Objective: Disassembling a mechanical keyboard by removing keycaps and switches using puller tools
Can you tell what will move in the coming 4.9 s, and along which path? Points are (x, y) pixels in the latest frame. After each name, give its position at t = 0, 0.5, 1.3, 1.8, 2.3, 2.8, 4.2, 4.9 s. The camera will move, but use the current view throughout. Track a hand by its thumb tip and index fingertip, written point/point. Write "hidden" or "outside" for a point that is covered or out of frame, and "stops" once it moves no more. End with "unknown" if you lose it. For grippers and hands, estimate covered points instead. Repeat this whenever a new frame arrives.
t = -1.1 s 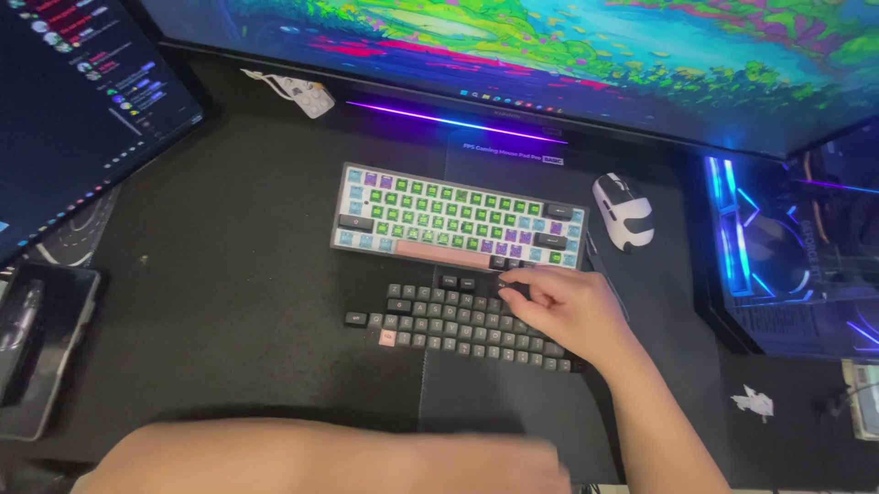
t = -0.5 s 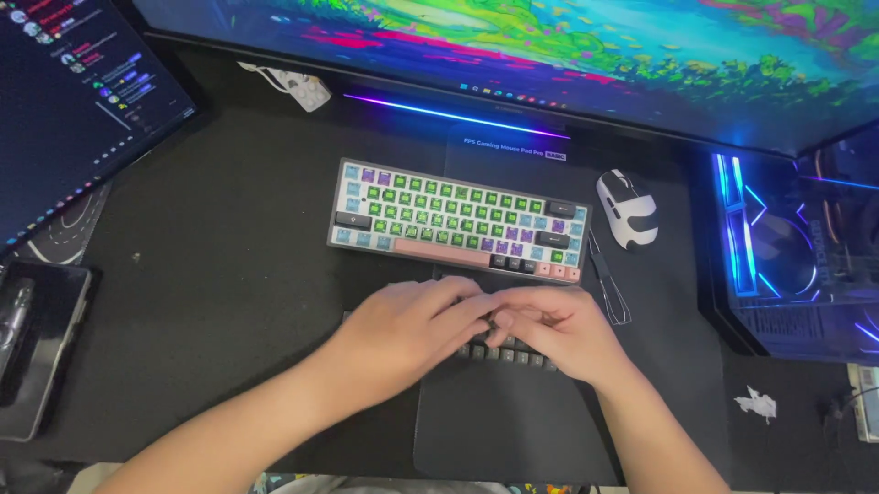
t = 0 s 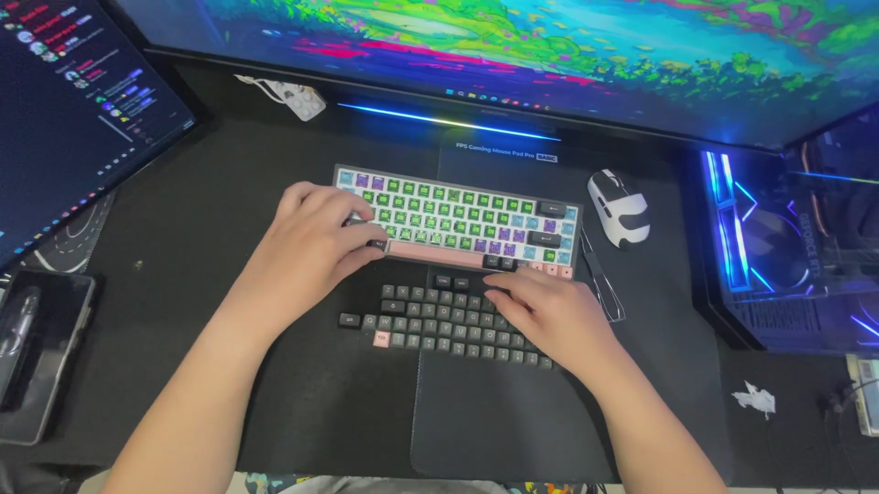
black modifier keycap: (461, 283) (461, 283) (461, 283) (459, 283) (456, 298) (358, 239) stops
left hand: (376, 259)/(382, 240) (372, 258)/(375, 252) (395, 259)/(401, 247) (433, 290)/(437, 276) (454, 316)/(459, 292) (358, 248)/(357, 236) (419, 296)/(416, 296) (429, 287)/(431, 277)
right hand: (494, 301)/(488, 282) (490, 290)/(480, 282) (478, 288)/(470, 277) (474, 288)/(465, 277) (468, 307)/(456, 290) (484, 292)/(470, 279) (487, 295)/(471, 287) (482, 312)/(471, 298)

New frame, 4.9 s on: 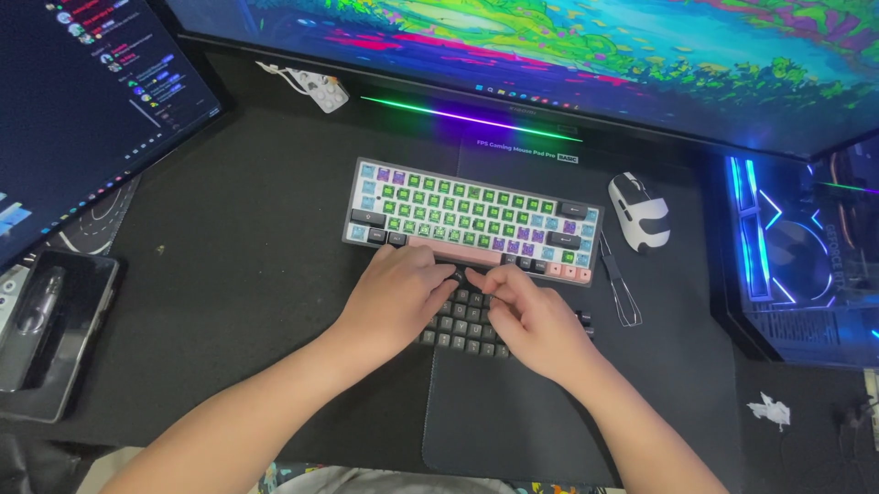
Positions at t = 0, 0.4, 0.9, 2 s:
black modifier keycap: (459, 274) (468, 265) (359, 231) hidden
left hand: (447, 284)/(449, 274) (464, 276)/(463, 257) (359, 239)/(361, 229) (353, 241)/(351, 246)
right hand: (499, 311)/(488, 297) (519, 297)/(504, 280) (537, 280)/(523, 252) (561, 274)/(543, 266)

